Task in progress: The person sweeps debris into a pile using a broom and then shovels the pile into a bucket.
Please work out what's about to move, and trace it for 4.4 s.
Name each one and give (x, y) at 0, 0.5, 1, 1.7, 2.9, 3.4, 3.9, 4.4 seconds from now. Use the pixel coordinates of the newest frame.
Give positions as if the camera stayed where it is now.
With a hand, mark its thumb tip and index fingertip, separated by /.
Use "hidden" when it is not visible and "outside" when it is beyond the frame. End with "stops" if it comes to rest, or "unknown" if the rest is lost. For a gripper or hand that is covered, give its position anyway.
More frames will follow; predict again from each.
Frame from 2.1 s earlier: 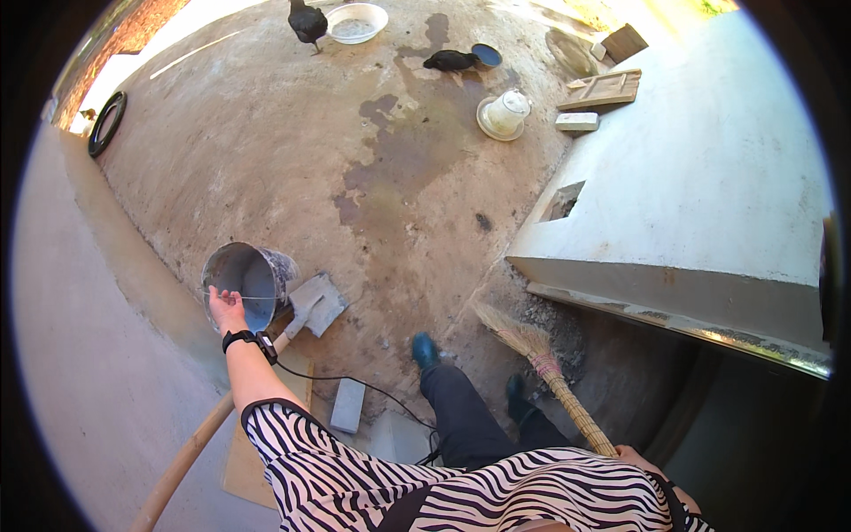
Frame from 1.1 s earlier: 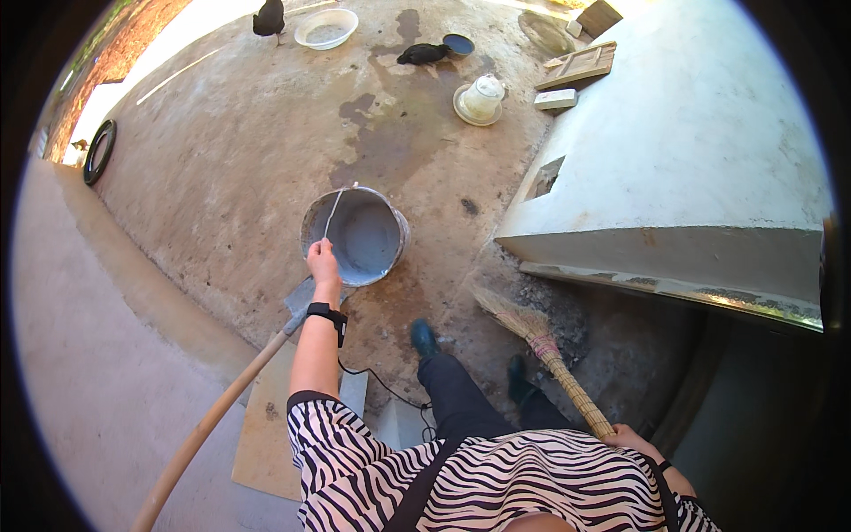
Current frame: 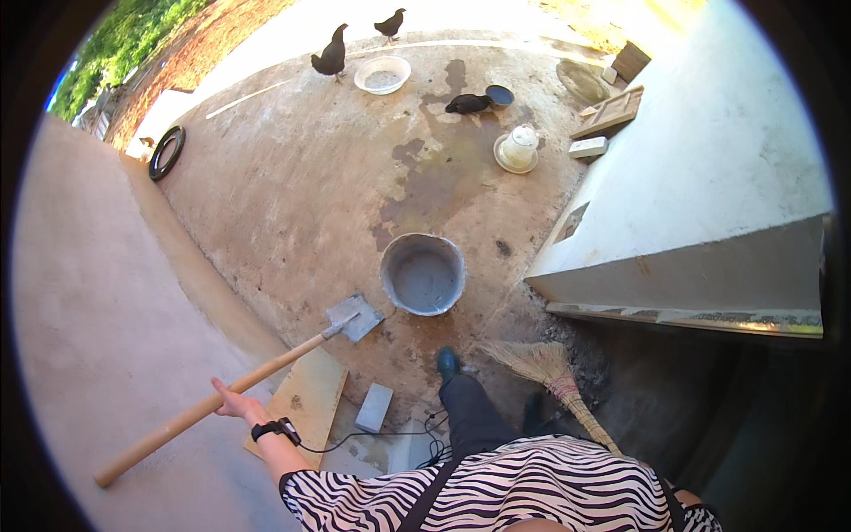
metal shovel with wooden handle: (239, 387) (363, 403) (586, 454) (597, 446) (686, 436) (679, 467) (673, 471) (659, 448)
straw broom: (561, 386) (618, 405) (645, 345) hidden (621, 276) stops
left hand: (210, 386)/(216, 397) (270, 393)/(275, 396) (514, 461)/(496, 455) (612, 418)/(607, 421) (653, 411)/(651, 412) (672, 458)/(665, 458) (672, 469)/(663, 471) (643, 433)/(638, 433)
right hand: (628, 470)/(632, 463) (686, 490)/(692, 482) (692, 390)/(688, 398) (749, 408)/(755, 383) (756, 462)/(760, 459) (726, 516)/(729, 519) (710, 519)/(713, 517) (676, 498)/(680, 499)

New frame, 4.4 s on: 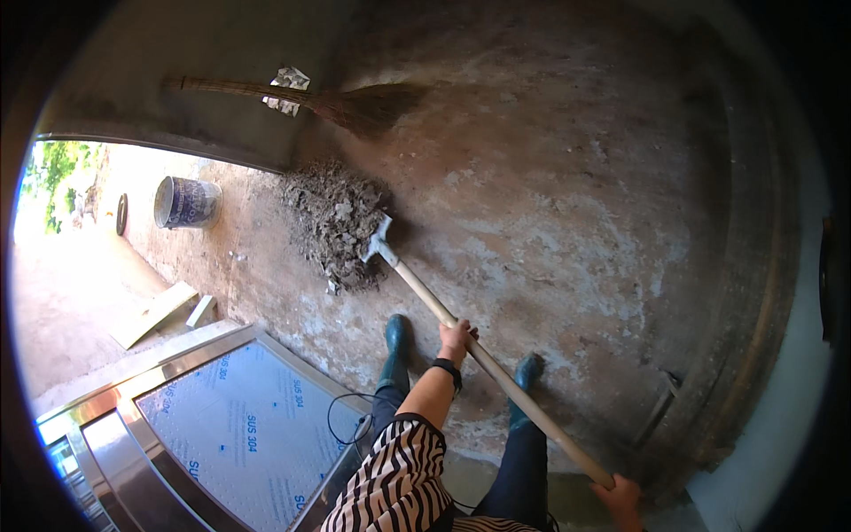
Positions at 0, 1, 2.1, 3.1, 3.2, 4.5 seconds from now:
metal shovel with wooden handle: (476, 352) (374, 340) (167, 267) (278, 315) (296, 318) (406, 256)
left hand: (461, 317)/(453, 319) (390, 327)/(386, 331) (175, 249)/(177, 251) (299, 302)/(302, 302) (317, 306)/(321, 306) (401, 240)/(402, 243)
right hand: (592, 484)/(612, 485) (581, 522)/(597, 515) (256, 369)/(283, 361) (503, 469)/(527, 454) (528, 483)/(550, 469) (552, 373)/(560, 371)

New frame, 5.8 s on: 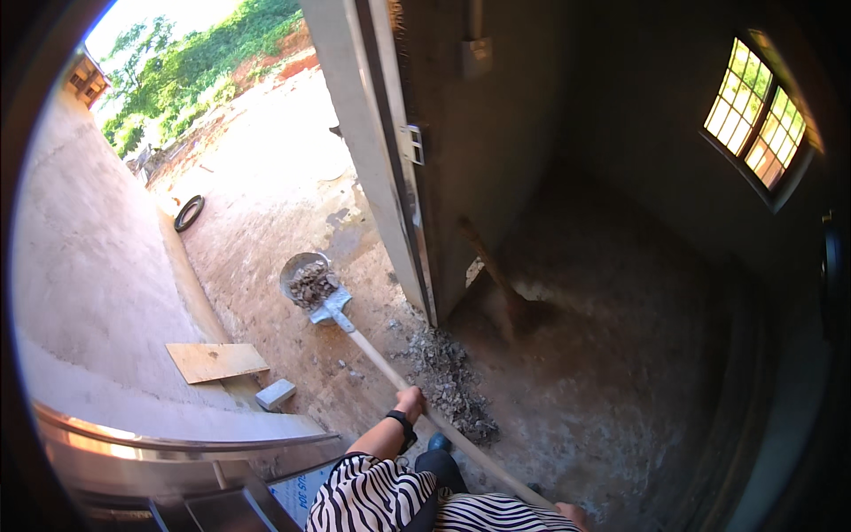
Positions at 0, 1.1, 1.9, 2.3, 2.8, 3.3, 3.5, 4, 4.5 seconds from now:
metal shovel with wooden handle: (415, 402) (487, 469) (540, 521) (503, 467) (494, 459) (423, 400) (396, 379) (388, 384) (490, 460)
left hand: (422, 389)/(423, 392) (484, 448)/(487, 452) (533, 509)/(533, 513) (507, 453)/(506, 456) (503, 456)/(501, 457) (424, 389)/(425, 391) (394, 371)/(394, 373) (386, 372)/(383, 375) (506, 455)/(506, 458)
right hand: (549, 516)/(557, 510) outside outside outside outside (545, 500)/(551, 489) (512, 490)/(519, 482) (494, 481)/(494, 482) outside

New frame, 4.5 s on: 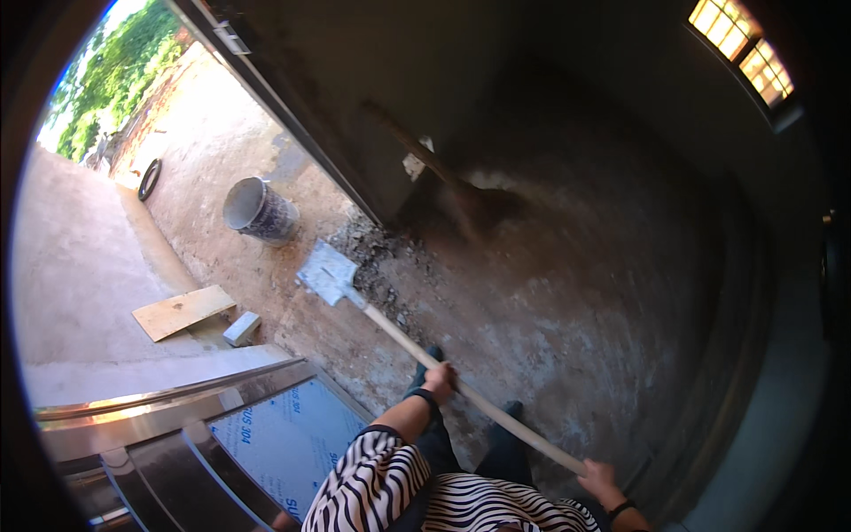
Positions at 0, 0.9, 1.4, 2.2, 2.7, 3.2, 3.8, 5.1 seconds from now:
metal shovel with wooden handle: (439, 372) (465, 339) (386, 294) (335, 277) (454, 345) (419, 350) (246, 350) (443, 518)
straw broom: (445, 174) (445, 174) (445, 174) (445, 174) (445, 174) (445, 174) (445, 174) (515, 180)
left hand: (461, 365)/(462, 369) (456, 323)/(457, 330) (391, 281)/(390, 286) (336, 257)/(348, 271) (469, 330)/(474, 334) (410, 343)/(421, 342) (255, 345)/(245, 335) outside
right hand: (586, 482)/(594, 475) (566, 450)/(575, 442) (491, 411)/(499, 404) (534, 398)/(530, 368) (635, 462)/(651, 446) (590, 303)/(610, 305) (329, 159)/(323, 165) (506, 153)/(505, 157)

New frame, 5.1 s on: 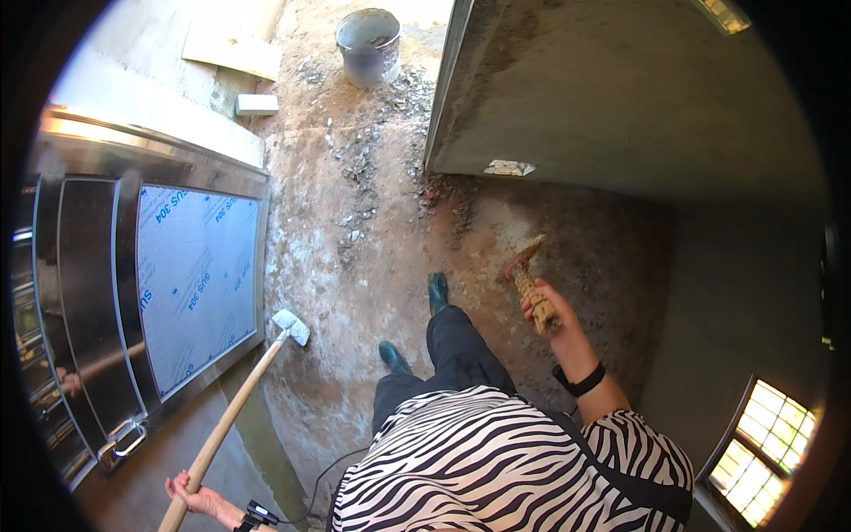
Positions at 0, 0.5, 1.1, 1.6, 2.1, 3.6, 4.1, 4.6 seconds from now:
metal shovel with wooden handle: (229, 418) (206, 415) (193, 410) (188, 398) (194, 390) (191, 398) (175, 412) (167, 450)
straw broom: (527, 282) (460, 266) (400, 275) (392, 282) (328, 216) (394, 309) (327, 275) (327, 320)
left hand: (175, 485)/(169, 483) (148, 476)/(152, 478) (130, 456)/(132, 455) (124, 446)/(130, 449) (118, 444)/(125, 442) (116, 442)/(116, 441) (121, 444)/(129, 442) (129, 465)/(124, 500)
right hand: (539, 289)/(536, 286) (412, 297)/(413, 301) (410, 360)/(412, 363) (334, 311)/(336, 315) (283, 230)/(283, 234) (366, 372)/(366, 376) (338, 336)/(337, 347) (395, 369)/(402, 371)

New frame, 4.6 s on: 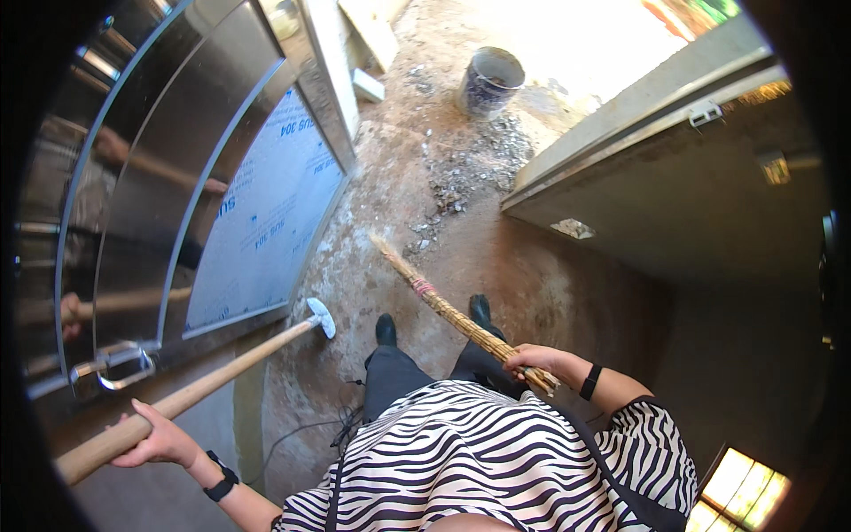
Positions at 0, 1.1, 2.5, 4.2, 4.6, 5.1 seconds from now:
metal shovel with wooden handle: (199, 390) (243, 441) (271, 435) (348, 292) (355, 299) (370, 290)
straw broom: (439, 303) (499, 282) (466, 313) (462, 215) (459, 219) (512, 223)
left hand: (123, 392)/(99, 441) (198, 500)/(195, 497) (259, 467)/(259, 466) (329, 329)/(326, 316) (344, 330)/(333, 326) (349, 327)/(342, 323)
right hand: (502, 365)/(508, 368) (562, 339)/(564, 337) (543, 306)/(542, 312) (499, 297)/(505, 300) (525, 301)/(532, 303) (570, 317)/(575, 316)

